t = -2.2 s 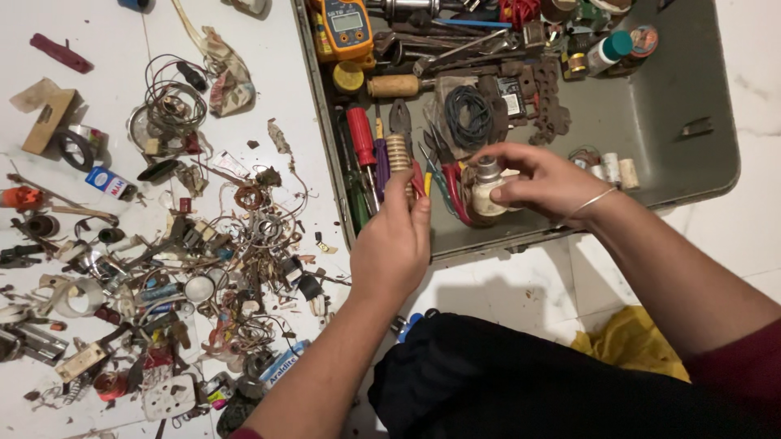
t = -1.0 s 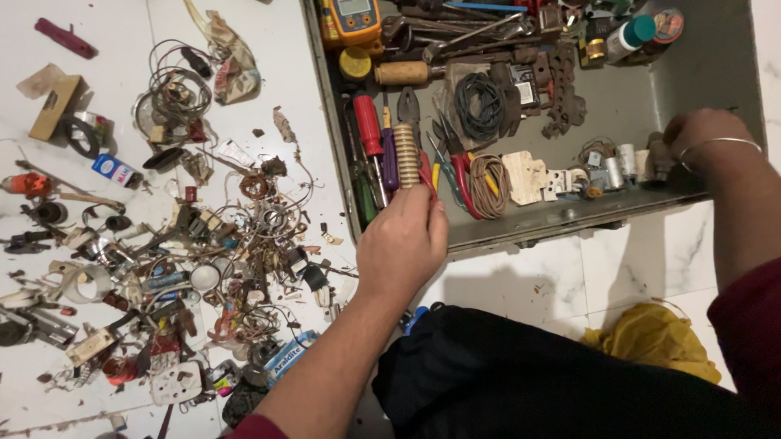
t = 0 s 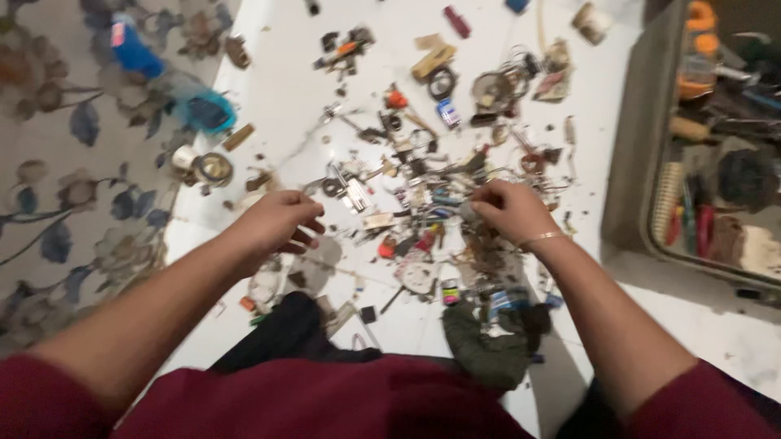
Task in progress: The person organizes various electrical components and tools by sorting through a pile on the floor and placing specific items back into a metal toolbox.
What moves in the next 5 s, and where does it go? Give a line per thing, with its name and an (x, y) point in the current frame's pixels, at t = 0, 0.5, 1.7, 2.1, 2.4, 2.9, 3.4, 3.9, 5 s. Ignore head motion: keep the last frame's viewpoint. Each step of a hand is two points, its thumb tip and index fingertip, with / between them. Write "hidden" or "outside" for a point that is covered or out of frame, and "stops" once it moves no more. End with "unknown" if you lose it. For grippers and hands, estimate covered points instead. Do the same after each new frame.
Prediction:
flat black rectangular box: hidden hidden (267, 326) (267, 326) (255, 267) (322, 263) (349, 252) (701, 122) outside
white cylindrical plug adapter: hidden hidden hidden hidden hidden (268, 289) (304, 278) (482, 225) hidden
small orange cap: (248, 304) (248, 304) (247, 291) (239, 281) (232, 272) (219, 257) (219, 257) hidden hidden
left hand: (318, 207)/(321, 216) (271, 231)/(254, 213) (244, 300)/(250, 295) (252, 319)/(257, 315) (246, 271)/(239, 265) (309, 258)/(313, 255) (341, 247)/(337, 252) (519, 187)/(511, 180) (768, 209)/(769, 201)
right hand: (476, 207)/(478, 200) (421, 259)/(423, 260) (337, 290)/(330, 280) (341, 283)/(340, 273) (339, 271)/(343, 263) (328, 267)/(329, 270) (358, 260)/(359, 261) (701, 141)/(734, 136) outside

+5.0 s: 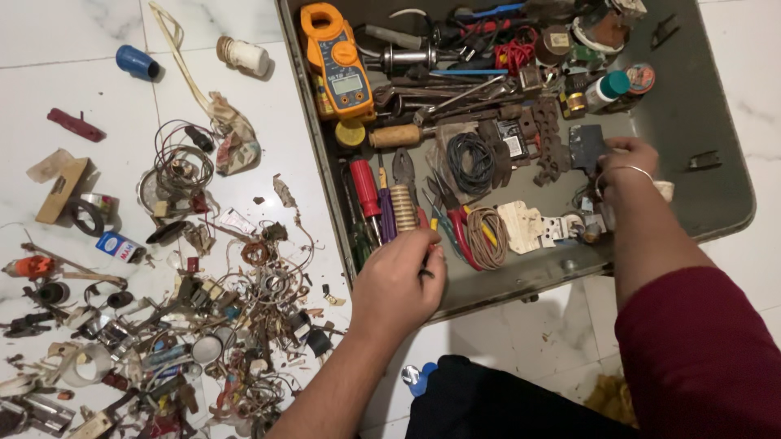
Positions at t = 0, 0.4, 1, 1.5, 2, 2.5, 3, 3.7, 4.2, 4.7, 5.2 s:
flat black rectangular box: (587, 146) (578, 143) (561, 136) (541, 155) (534, 152) (530, 147) (530, 147) (530, 147) (530, 147) hidden hidden
rusty perforated metal plate: (549, 140) (549, 140) (549, 140) (549, 140) (549, 140) (570, 140) (543, 144) (530, 132) (547, 125) (539, 154) (539, 150)
right hand: (601, 160)/(603, 144) (589, 156)/(591, 147) (577, 147)/(581, 141) (558, 153)/(566, 156) (543, 175)/(559, 174) (594, 145)/(593, 149) (551, 171)/(553, 169) (530, 163)/(532, 164) (562, 149)/(562, 149) (541, 164)/(544, 171) (584, 149)/(590, 151)

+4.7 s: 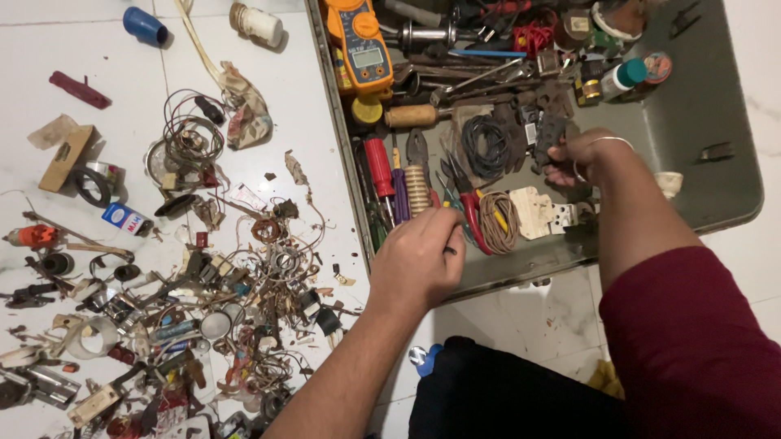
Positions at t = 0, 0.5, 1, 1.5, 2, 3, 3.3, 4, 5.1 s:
white cylindrical plug adapter: hidden hidden hidden hidden (407, 262) outside outside outside hidden
left hand: (456, 230)/(455, 225) (454, 229)/(453, 223) (454, 228)/(453, 222) (453, 228)/(453, 223) (406, 181)/(416, 195) outside outside outside outside
right hand: (552, 149)/(555, 157) (597, 135)/(602, 138) (572, 139)/(586, 136) (547, 142)/(562, 134) (492, 55)/(497, 57) (135, 386)/(144, 376) (115, 352)/(112, 334) (88, 371)/(97, 357) (106, 317)/(113, 304)

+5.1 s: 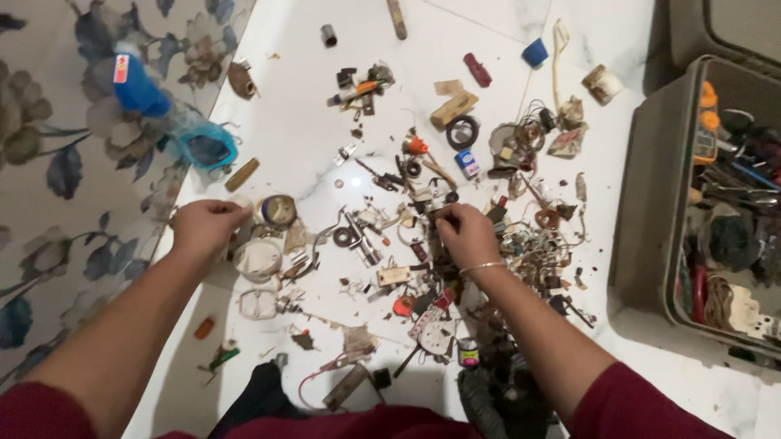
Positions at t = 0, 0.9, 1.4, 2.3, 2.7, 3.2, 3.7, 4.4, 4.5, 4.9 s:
white cylindrical plug adapter: hidden (301, 245) (304, 246) (383, 249) (574, 288) outside outside outside stops
blue 9-volt battery: (466, 163) (457, 188) (467, 198) (404, 260) (593, 279) outside hidden hidden hidden hidden
white vented bulb housing: hidden (328, 217) (328, 218) (376, 226) (520, 249) (731, 284) (776, 269) (769, 265) stops
blue tape roll: (277, 211) (359, 209) stops
black ring: (461, 132) (448, 189) stops
left hand: (249, 214)/(244, 217) (315, 207)/(322, 211) (326, 205)/(329, 210) (372, 210)/(379, 209) (572, 234)/(550, 252) (714, 283)/(695, 274) (730, 290)/(730, 279) (724, 287)/(720, 278) stops
right hand: (440, 222)/(441, 217) (468, 198)/(469, 176) (463, 210)/(474, 201) (377, 264)/(389, 249) (563, 310)/(575, 276) outside outside (780, 339)/outside outside (775, 326)/(778, 324)

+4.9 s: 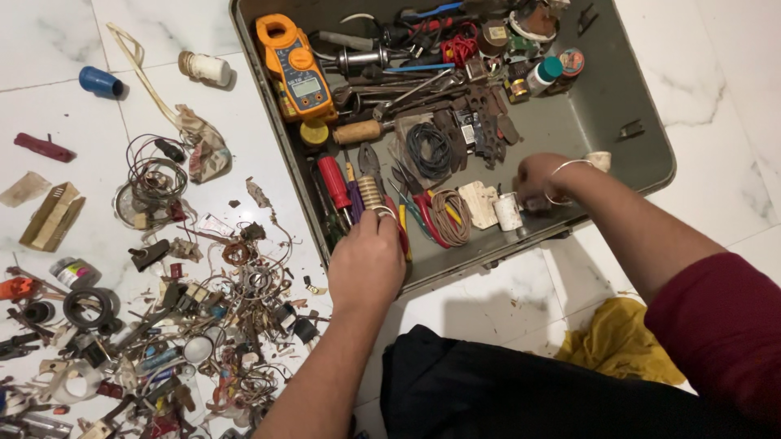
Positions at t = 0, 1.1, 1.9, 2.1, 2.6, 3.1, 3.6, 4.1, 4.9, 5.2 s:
white cylindrical plug adapter: (508, 212) (508, 212) (508, 212) (508, 212) (508, 212) (508, 212) (491, 175) (537, 185) (512, 207) (512, 207)
blue 9-volt battery: hidden (535, 217) (499, 195) (489, 188) (466, 174) (457, 182) stops
small white square socket: (506, 206) (506, 206) (506, 206) (506, 206) (506, 206) (506, 206) (506, 206) (506, 206) (512, 178) (483, 169)
right hand: (517, 194)/(523, 187) (472, 201)/(470, 191) (528, 223)/(537, 190) (531, 223)/(542, 192) (479, 183)/(482, 165) (503, 182)/(524, 177) (499, 166)/(502, 176) (543, 182)/(542, 171) (517, 181)/(534, 171) (488, 163)/(489, 154)

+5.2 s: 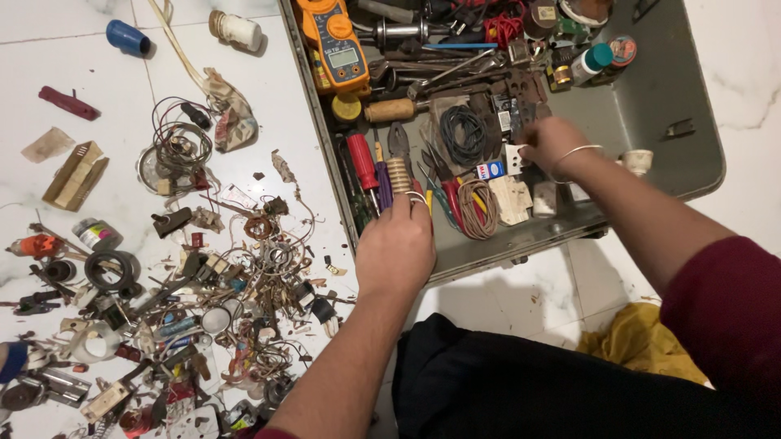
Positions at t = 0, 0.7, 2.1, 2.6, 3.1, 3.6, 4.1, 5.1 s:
white vented bulb housing: (415, 196) (415, 197) (413, 200) (415, 198) (397, 204) (328, 299) (288, 364) (253, 345)
left hand: (416, 228)/(416, 219) (417, 227)/(414, 221) (415, 230)/(412, 222) (416, 228)/(416, 219) (400, 226)/(401, 225) (280, 331)/(291, 303) outside (16, 434)/(12, 422)
right hand: (521, 154)/(523, 144) (540, 170)/(550, 153) (554, 177)/(550, 166) (562, 145)/(560, 136) (392, 184)/(391, 177) (318, 327)/(333, 284) (281, 353)/(276, 341) (249, 356)/(253, 335)

